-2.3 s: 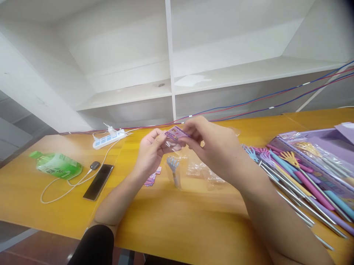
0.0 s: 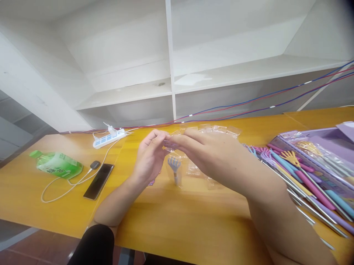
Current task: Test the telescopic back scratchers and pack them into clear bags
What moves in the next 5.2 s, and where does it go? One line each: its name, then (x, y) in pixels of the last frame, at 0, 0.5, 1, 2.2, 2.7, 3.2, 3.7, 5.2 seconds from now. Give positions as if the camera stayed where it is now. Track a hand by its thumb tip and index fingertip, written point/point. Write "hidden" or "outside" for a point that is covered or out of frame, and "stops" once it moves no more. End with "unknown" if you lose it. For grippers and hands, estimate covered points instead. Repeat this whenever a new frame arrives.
left hand: (165, 133)/(166, 142) (166, 134)/(168, 141) (163, 135)/(166, 143) (182, 151)/(180, 153) (181, 155)/(183, 151) (180, 151)/(179, 155) (177, 151)/(183, 153) (178, 167)/(185, 158)
right hand: (195, 149)/(168, 138) (191, 145)/(183, 145) (183, 149)/(175, 148) (191, 151)/(178, 152) (183, 154)/(173, 151) (184, 152)/(184, 153) (188, 151)/(184, 153) unknown

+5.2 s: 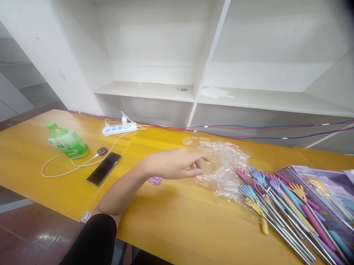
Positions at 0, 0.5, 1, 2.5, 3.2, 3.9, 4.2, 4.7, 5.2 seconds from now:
pink back scratcher with metal shaft: hidden hidden hidden (269, 166) (231, 136) outside outside outside outside
pink handle grip: hidden hidden hidden hidden (213, 152) (209, 150) (220, 159) (203, 161) (208, 160)
left hand: (203, 172)/(209, 165) (200, 170)/(205, 165) (199, 169)/(203, 165) (199, 173)/(201, 174) (217, 169)/(215, 154) (209, 152)/(212, 153) (216, 162)/(215, 161) (218, 165)/(210, 170) (219, 166)/(205, 167)

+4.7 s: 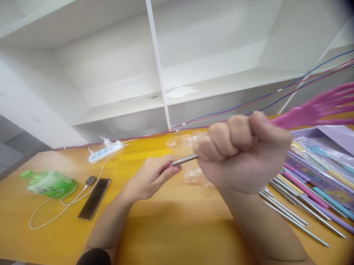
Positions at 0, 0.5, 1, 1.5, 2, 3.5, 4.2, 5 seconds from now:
pink back scratcher with metal shaft: (260, 130) (256, 136) (242, 140) (234, 138) (218, 141) (187, 137) (183, 141) (173, 143)
pink handle grip: (168, 166) (170, 165) (170, 163) (169, 163) (166, 164) (142, 157) (144, 158) (146, 150)
left hand: (178, 167)/(179, 172) (177, 168)/(173, 171) (176, 167)/(170, 171) (175, 167)/(171, 171) (173, 167)/(169, 174) (131, 147)/(142, 156) (132, 149)/(144, 157) (149, 153)/(148, 149)
right hand: (267, 103)/(246, 149) (269, 107)/(249, 147) (261, 113)/(237, 151) (240, 118)/(231, 148) (213, 130)/(199, 158) (199, 115)/(197, 118) (194, 124)/(188, 125) (176, 146)/(184, 145)

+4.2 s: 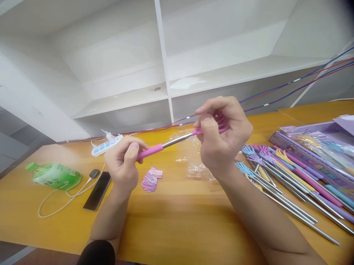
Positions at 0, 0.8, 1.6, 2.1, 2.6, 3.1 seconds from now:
pink back scratcher with metal shaft: (191, 135) (178, 137) (176, 133) (171, 129) (171, 125) (181, 117)
pink handle grip: (148, 152) (150, 144) (158, 138) (152, 134) (147, 132) (137, 129)
left hand: (135, 143)/(147, 151) (153, 147)/(152, 143) (159, 140)/(162, 138) (154, 135)/(155, 134) (148, 131)/(151, 132) (140, 129)/(143, 127)
right hand: (205, 115)/(198, 116) (182, 140)/(191, 139) (187, 130)/(185, 135) (186, 123)/(180, 129) (190, 119)/(183, 124) (206, 110)/(200, 115)

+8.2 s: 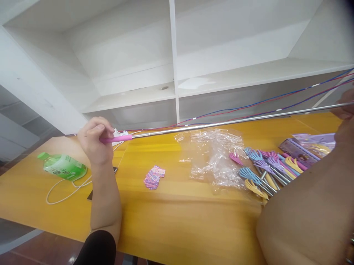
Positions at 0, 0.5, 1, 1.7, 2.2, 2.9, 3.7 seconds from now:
pink back scratcher with metal shaft: (243, 121) (235, 121) (227, 123) (217, 127) (195, 138) (183, 136) (188, 142)
pink handle grip: (117, 139) (137, 142) (145, 144) (157, 146) (169, 150) (156, 144) hidden
left hand: (104, 126)/(112, 133) (124, 130)/(133, 142) (132, 138)/(141, 148) (143, 140)/(151, 150) (156, 149)/(163, 159) (141, 136)/(150, 146) (182, 160)/(179, 170)

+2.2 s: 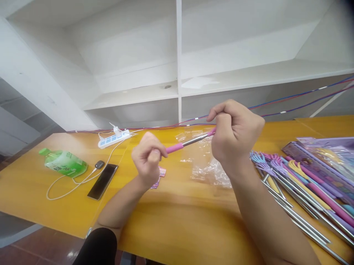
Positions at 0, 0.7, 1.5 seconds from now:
pink back scratcher with metal shaft: (199, 138) (187, 136) (192, 142)
pink handle grip: (172, 149) (159, 144) hidden
left hand: (159, 148)/(166, 159) (144, 134)/(153, 145) (185, 160)/(182, 170)
right hand: (221, 119)/(207, 125) (205, 120)/(199, 128) (202, 122)/(197, 129)

